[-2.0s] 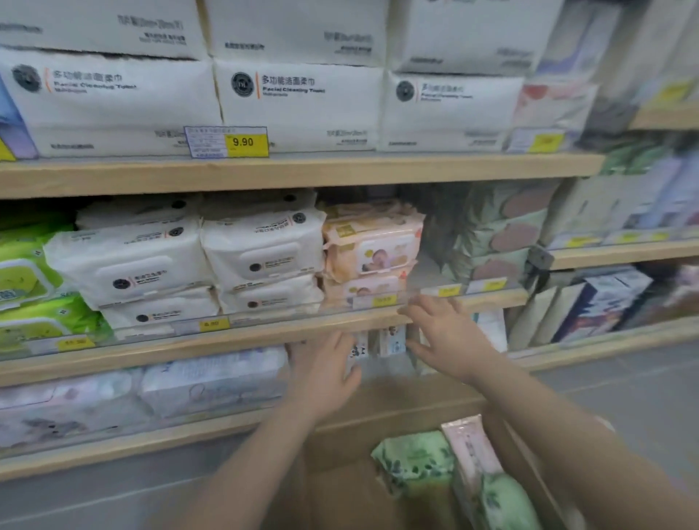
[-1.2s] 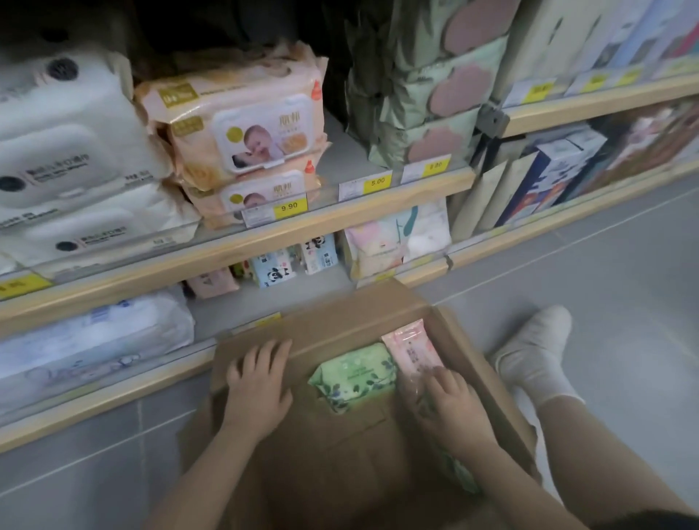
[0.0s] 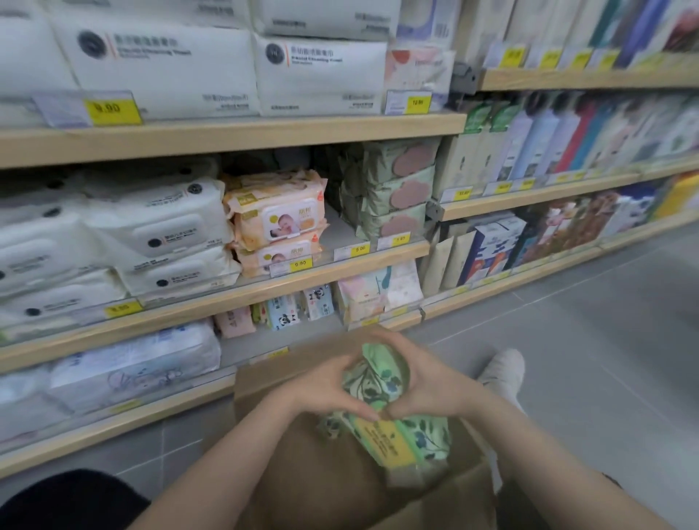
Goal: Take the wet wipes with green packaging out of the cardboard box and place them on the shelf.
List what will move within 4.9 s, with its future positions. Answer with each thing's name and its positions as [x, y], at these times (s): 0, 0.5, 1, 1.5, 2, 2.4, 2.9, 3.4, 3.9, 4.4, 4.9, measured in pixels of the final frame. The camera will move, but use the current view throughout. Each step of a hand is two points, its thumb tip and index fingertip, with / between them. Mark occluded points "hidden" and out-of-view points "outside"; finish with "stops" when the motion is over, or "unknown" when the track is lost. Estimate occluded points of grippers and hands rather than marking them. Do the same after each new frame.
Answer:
green leaf-print wet wipes pack: [393, 410] [370, 377] [399, 364] [402, 363] [392, 278] [351, 210] [339, 216] [338, 224] [336, 228] [337, 226] [343, 228]
green leaf-print wet wipes pack: [333, 422] [333, 422] [333, 422] [349, 415] [297, 336] [278, 291] [276, 287] [280, 289] [286, 289] [280, 292] [300, 301]
left hand: [378, 419]/[376, 362] [362, 392]/[351, 354] [351, 417]/[342, 377] [356, 431]/[348, 391] [297, 360]/[284, 306] [278, 317]/[266, 260] [272, 315]/[262, 261] [277, 313]/[266, 263] [284, 314]/[272, 263] [277, 316]/[269, 265] [297, 328]/[292, 275]
right hand: [381, 414]/[369, 331] [367, 411]/[366, 339] [395, 391]/[411, 344] [398, 383]/[417, 342] [394, 309]/[405, 257] [359, 233]/[355, 187] [345, 230]/[326, 195] [350, 229]/[321, 198] [345, 236]/[321, 205] [328, 239]/[321, 201] [309, 331]/[300, 263]

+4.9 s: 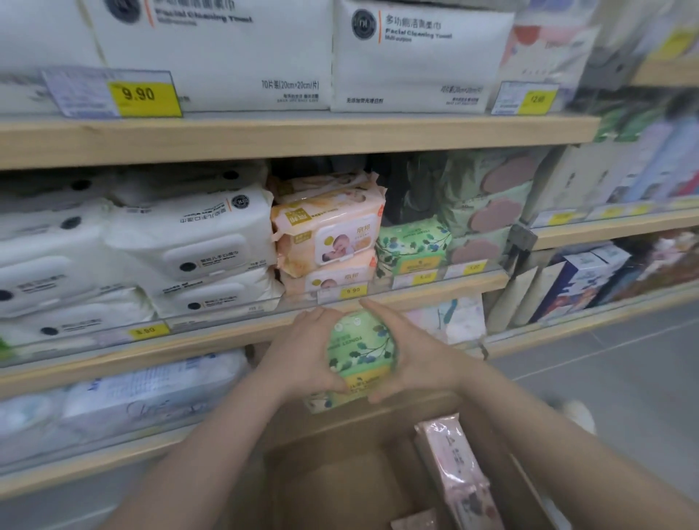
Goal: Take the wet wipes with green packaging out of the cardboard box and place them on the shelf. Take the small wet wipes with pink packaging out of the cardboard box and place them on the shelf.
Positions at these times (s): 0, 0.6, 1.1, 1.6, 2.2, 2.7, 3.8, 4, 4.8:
green leaf-print wet wipes pack: [358, 352] [395, 363] [425, 276] [405, 218] [407, 214] [414, 217] stops
small pink wet wipes pack: [415, 521] [415, 521] [415, 521] [415, 521] [415, 521] [415, 521] [415, 521] [415, 521] outside
small pink wet wipes pack: [450, 452] [450, 452] [450, 452] [450, 452] [450, 452] [450, 452] [444, 446] [448, 456] [363, 529]
left hand: [353, 391]/[349, 315] [396, 353]/[381, 333] [409, 222]/[398, 199] [350, 235]/[346, 194] [349, 239]/[345, 198] [376, 347]/[380, 325] [354, 467]/[352, 418] [360, 467]/[355, 430] [355, 523]/[350, 501]
right hand: [369, 399]/[361, 302] [430, 392]/[428, 327] [452, 311]/[438, 226] [424, 230]/[402, 166] [400, 240]/[409, 181] [447, 308]/[454, 265] [441, 473]/[464, 454] [445, 492]/[469, 468] outside/[435, 505]

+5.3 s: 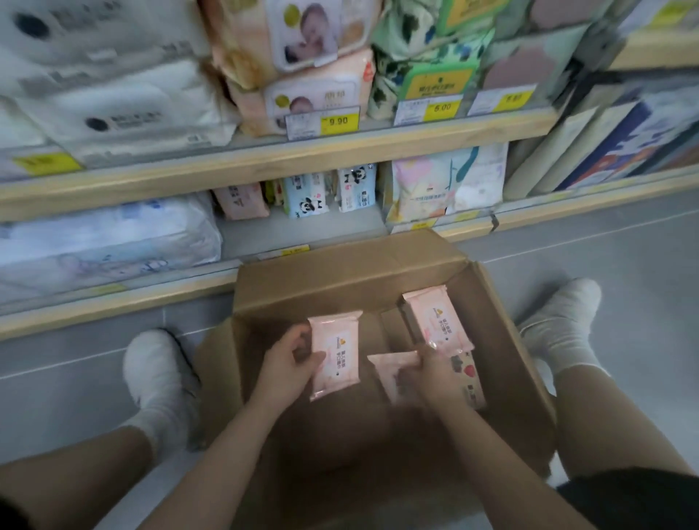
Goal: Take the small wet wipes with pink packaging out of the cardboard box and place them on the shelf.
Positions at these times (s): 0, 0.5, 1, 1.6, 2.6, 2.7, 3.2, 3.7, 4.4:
small pink wet wipes pack: [395, 377] [306, 257] [237, 230] [246, 208] [196, 219] [196, 219] hidden hidden hidden
small pink wet wipes pack: [335, 354] [208, 293] [183, 271] [188, 277] [245, 212] [249, 210] [237, 206] [233, 214] [233, 214]
small pink wet wipes pack: [438, 321] [438, 321] [438, 321] [438, 321] [438, 321] [438, 321] [438, 321] [438, 321] [425, 312]
left hand: [322, 356]/[318, 337] [179, 305]/[166, 278] [158, 282]/[146, 260] [165, 286]/[155, 266] [171, 253]/[153, 213] [182, 263]/[162, 214] [188, 258]/[164, 213] [298, 294]/[297, 252] [339, 339]/[342, 280]
right hand: [410, 366]/[407, 359] [321, 234]/[327, 233] [252, 214]/[253, 214] [257, 210]/[254, 209] [256, 225]/[259, 219] [261, 219]/[269, 218] [252, 220]/[260, 205] [340, 245]/[337, 236] [422, 341]/[437, 317]

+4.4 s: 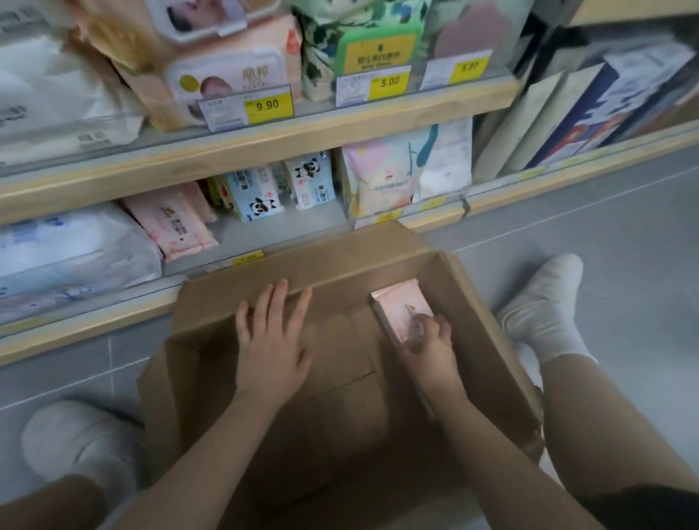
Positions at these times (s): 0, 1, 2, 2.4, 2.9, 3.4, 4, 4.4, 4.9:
small pink wet wipes pack: [404, 311] [337, 349] [313, 354] [243, 359] [15, 360] [58, 345] [98, 301] [173, 224] [185, 236]
small pink wet wipes pack: hidden [414, 328] [391, 316] [366, 292] [168, 238] [173, 233] [66, 222] [66, 222] hidden
left hand: [305, 354]/[300, 289] [323, 355]/[319, 336] [303, 356]/[297, 342] [231, 360]/[226, 336] outside [47, 358]/[39, 340] [79, 312]/[63, 292] [109, 303]/[75, 241] [113, 305]/[75, 241]
right hand: [398, 346]/[413, 318] [343, 385]/[371, 325] [403, 319]/[410, 317] [372, 295]/[382, 288] [194, 236]/[201, 232] [196, 243]/[208, 222] [136, 310]/[136, 291] [195, 231]/[204, 228] [193, 240]/[219, 221]

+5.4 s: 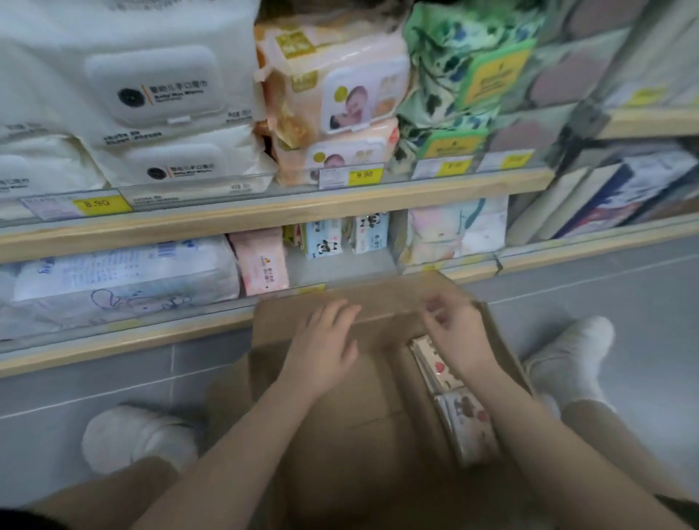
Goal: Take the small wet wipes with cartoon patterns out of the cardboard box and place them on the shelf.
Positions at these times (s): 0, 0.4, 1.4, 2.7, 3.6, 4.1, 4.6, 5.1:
small cream cartoon wet wipes pack: [435, 364] [447, 356] [445, 357] [377, 357] [270, 294] [288, 283] [336, 265] [328, 246]
small cream cartoon wet wipes pack: hidden hidden hidden [451, 344] [318, 243] [315, 235] [315, 235] hidden
left hand: [356, 336]/[361, 298] [367, 366]/[381, 311] [439, 366]/[438, 352] [366, 357]/[369, 353] [255, 292]/[259, 284] [273, 281]/[277, 276] [312, 320]/[298, 298] [308, 336]/[298, 305]
right hand: [421, 311]/[424, 307] [453, 383]/[465, 374] [440, 351]/[457, 346] [448, 354]/[456, 357] [343, 247]/[346, 252] [331, 257]/[330, 251] [350, 273]/[349, 272] [342, 251]/[343, 252]

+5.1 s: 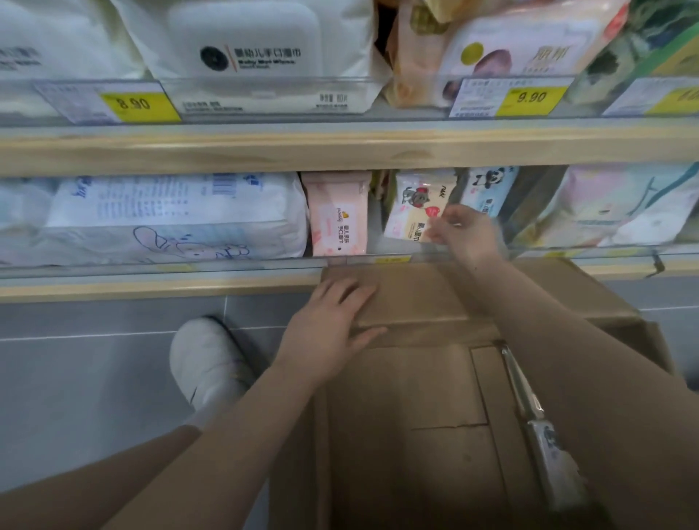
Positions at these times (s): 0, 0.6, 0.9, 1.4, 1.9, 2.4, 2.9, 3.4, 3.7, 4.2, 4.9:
small cream cartoon wet wipes pack: [557, 463] [557, 463] [557, 463] [567, 462] [547, 467] [445, 417] [433, 397] [443, 376] [379, 331] [361, 308] [401, 291]
small cream cartoon wet wipes pack: [522, 385] [522, 385] [522, 385] [522, 385] [522, 385] [535, 366] [529, 369] [589, 327] [525, 271] [428, 212] [422, 212]
left hand: [384, 325]/[374, 280] [449, 349]/[449, 315] [582, 424]/[583, 389] [554, 439]/[533, 423] [529, 446]/[535, 442] [425, 404]/[430, 400] [418, 385]/[413, 373] [418, 359]/[415, 346] [351, 309]/[345, 303] [336, 285]/[336, 277] [375, 270]/[371, 267]
right hand: [439, 216]/[438, 216] [614, 318]/[609, 307] outside outside/[673, 425] outside/[682, 430] [546, 409]/[556, 388] [522, 386]/[566, 370] [573, 351]/[595, 326] [531, 283]/[533, 270] [443, 211]/[442, 219] [425, 286]/[419, 276]

